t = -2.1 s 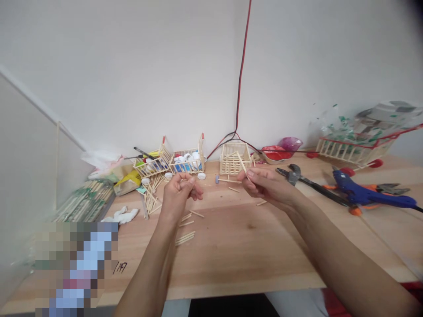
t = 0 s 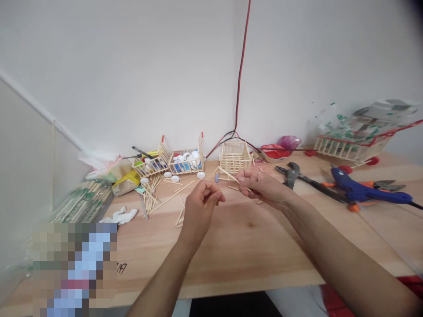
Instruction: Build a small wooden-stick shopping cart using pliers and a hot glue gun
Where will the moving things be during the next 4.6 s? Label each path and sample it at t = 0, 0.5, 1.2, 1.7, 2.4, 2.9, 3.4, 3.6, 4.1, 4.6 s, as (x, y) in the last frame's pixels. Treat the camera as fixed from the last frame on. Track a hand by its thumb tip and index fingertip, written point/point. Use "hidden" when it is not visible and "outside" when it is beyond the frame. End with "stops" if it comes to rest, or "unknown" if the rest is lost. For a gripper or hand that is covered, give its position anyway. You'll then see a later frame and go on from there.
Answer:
blue hot glue gun: (357, 188) (357, 188) (357, 188) (357, 188) (357, 187) (372, 179) (350, 167) (305, 172) (284, 177) (283, 178)
angled wooden stick frame: (233, 178) (232, 181) (242, 186) (234, 184) (227, 184) (225, 183) (230, 189) (228, 188) (220, 180) (222, 181)
left hand: (221, 192)/(219, 194) (237, 206)/(244, 203) (242, 193)/(243, 191) (236, 182)/(239, 183) (230, 185)/(230, 186) (228, 184)/(228, 185) (233, 188)/(234, 188) (232, 187)/(233, 188) (222, 181)/(225, 179) (224, 181)/(225, 180)
right hand: (237, 180)/(241, 184) (237, 183)/(241, 186) (238, 183)/(241, 185) (279, 156)/(269, 159) (384, 195)/(370, 186) (380, 189)/(373, 182) (343, 181)/(327, 184) (302, 185)/(286, 185) (283, 189)/(269, 194) (281, 189)/(270, 196)

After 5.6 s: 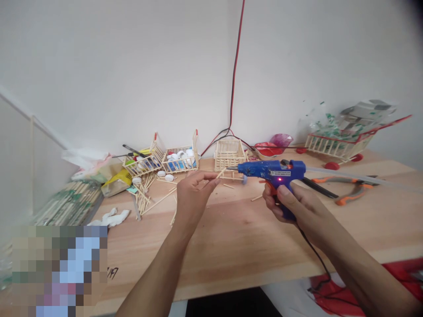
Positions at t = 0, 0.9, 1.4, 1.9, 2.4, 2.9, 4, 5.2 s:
blue hot glue gun: (277, 174) (278, 173) (278, 173) (279, 173) (277, 178) (275, 177) (278, 174) (348, 162)
left hand: (218, 179)/(219, 178) (217, 179)/(219, 178) (217, 179)/(219, 178) (220, 180)/(223, 181) (221, 181)/(221, 180) (221, 181)/(223, 181) (221, 182)/(224, 182) (215, 174)/(213, 171)
right hand: (274, 185)/(268, 198) (276, 187)/(275, 203) (276, 186)/(276, 202) (278, 185)/(270, 194) (273, 190)/(271, 203) (272, 190)/(269, 201) (276, 186)/(268, 195) (332, 179)/(325, 182)

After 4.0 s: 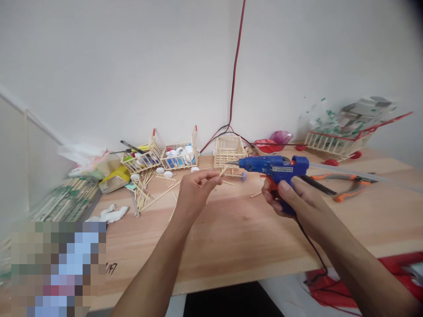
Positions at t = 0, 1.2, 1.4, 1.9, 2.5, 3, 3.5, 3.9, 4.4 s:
blue hot glue gun: (278, 170) (347, 158) (382, 168) (350, 181) (356, 181) stops
angled wooden stick frame: (217, 178) (211, 170) (210, 168) (213, 171) (213, 172) (210, 171) (207, 172) (212, 173) (222, 177)
short wooden stick: (227, 182) (227, 182) (227, 182) (227, 182) (227, 182) (227, 182) (223, 174) (238, 169) (236, 169)
left hand: (220, 178)/(223, 178) (214, 170)/(212, 167) (214, 170)/(211, 166) (217, 173)/(213, 168) (217, 174)/(213, 170) (213, 173)/(211, 171) (211, 172)/(209, 170) (215, 174)/(214, 172) (227, 180)/(224, 178)
right hand: (275, 182)/(267, 191) (331, 175)/(324, 179) (377, 184)/(374, 167) (359, 188)/(353, 179) (379, 163)/(367, 168) (234, 184)/(231, 185) (229, 180)/(225, 179) (242, 161)/(243, 169) (240, 168)/(236, 167)

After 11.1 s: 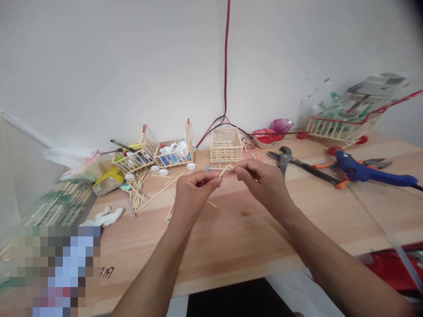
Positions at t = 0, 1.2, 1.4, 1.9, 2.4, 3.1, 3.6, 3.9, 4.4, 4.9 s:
angled wooden stick frame: (221, 175) (220, 175) (219, 175) (219, 176) (218, 176) (215, 177) (212, 179) stops
short wooden stick: (233, 167) (232, 167) (231, 167) (231, 167) (230, 170) (227, 171) (224, 172) stops
left hand: (222, 179)/(223, 177) (221, 178)/(222, 177) (221, 179)/(222, 178) (220, 179)/(221, 179) (219, 179)/(221, 178) (215, 180)/(218, 179) stops
right hand: (237, 170)/(234, 175) (235, 170)/(231, 174) (235, 171)/(233, 176) (234, 171)/(232, 176) (233, 172)/(230, 177) (231, 174)/(227, 178) (229, 175)/(226, 180) stops

